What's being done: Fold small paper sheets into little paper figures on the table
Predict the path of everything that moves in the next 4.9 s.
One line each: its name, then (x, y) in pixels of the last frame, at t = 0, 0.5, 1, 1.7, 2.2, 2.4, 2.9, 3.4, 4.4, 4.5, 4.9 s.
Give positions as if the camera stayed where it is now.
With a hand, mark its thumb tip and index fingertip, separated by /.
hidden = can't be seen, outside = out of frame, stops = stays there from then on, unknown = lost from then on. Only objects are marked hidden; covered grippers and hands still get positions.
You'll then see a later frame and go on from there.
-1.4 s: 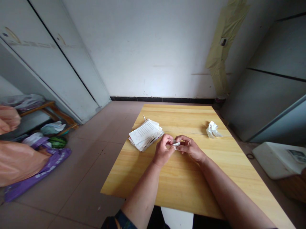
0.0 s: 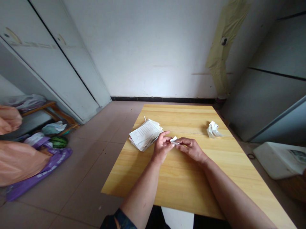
left hand: (175, 144)/(169, 133) (175, 144)/(169, 131) (175, 144)/(170, 131) (177, 146)/(172, 133) (175, 145)/(172, 133) (176, 145)/(171, 133) (176, 147)/(173, 133) (177, 145)/(174, 135) (177, 144)/(174, 147) stops
right hand: (177, 146)/(174, 144) (177, 145)/(177, 138) (177, 145)/(179, 144) (178, 143)/(178, 143) (177, 143)/(177, 143) (177, 144)/(178, 143) (178, 143)/(179, 144) (180, 138)/(181, 141) (177, 141)/(180, 145) stops

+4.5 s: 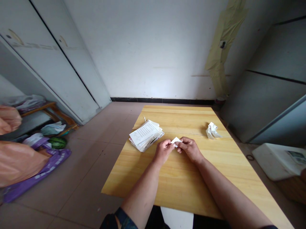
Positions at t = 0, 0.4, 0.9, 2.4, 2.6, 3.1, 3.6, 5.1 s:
left hand: (175, 144)/(172, 149) (174, 144)/(173, 149) (174, 144)/(172, 149) (174, 143)/(174, 145) (173, 142)/(174, 144) (174, 142)/(175, 144) (175, 143)/(176, 143) (175, 143)/(176, 141)

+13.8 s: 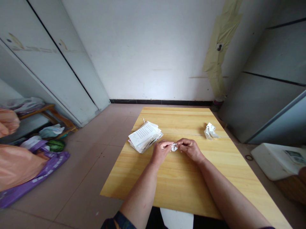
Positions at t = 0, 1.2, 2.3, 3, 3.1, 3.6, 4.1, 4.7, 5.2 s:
small folded white paper boat: (174, 147) (172, 143) stops
left hand: (172, 145)/(175, 144) (168, 141)/(168, 139) (165, 139)/(164, 138) (173, 144)/(172, 143) (172, 145)/(171, 143) (170, 142)/(168, 143) (171, 143)/(171, 142) (173, 145)/(172, 144) (173, 145)/(171, 147)
right hand: (177, 146)/(177, 147) (179, 142)/(180, 142) (180, 139)/(182, 140) (179, 141)/(181, 142) (179, 142)/(181, 143) (179, 141)/(180, 142) (173, 145)/(175, 145) stops

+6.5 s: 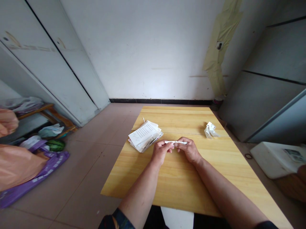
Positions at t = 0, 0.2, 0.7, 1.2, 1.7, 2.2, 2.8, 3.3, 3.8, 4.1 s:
small folded white paper boat: (175, 142) (175, 143) (175, 143) (174, 141) (173, 140) (171, 142) (172, 144) (182, 133) (198, 122) (197, 123)
left hand: (173, 143)/(173, 145) (172, 142)/(173, 145) (170, 140)/(172, 146) (167, 139)/(170, 144) (169, 138)/(170, 138) (170, 140)/(170, 137) (169, 143)/(170, 136) (172, 142)/(170, 135) (152, 137)/(154, 133) (149, 140)/(148, 137)
right hand: (175, 144)/(178, 145) (176, 144)/(178, 145) (176, 143)/(177, 143) (178, 142)/(180, 141) (178, 143)/(179, 143) (176, 144)/(175, 141) (177, 143)/(176, 142) (186, 134)/(184, 135) (202, 121)/(201, 122) (199, 123)/(200, 123)

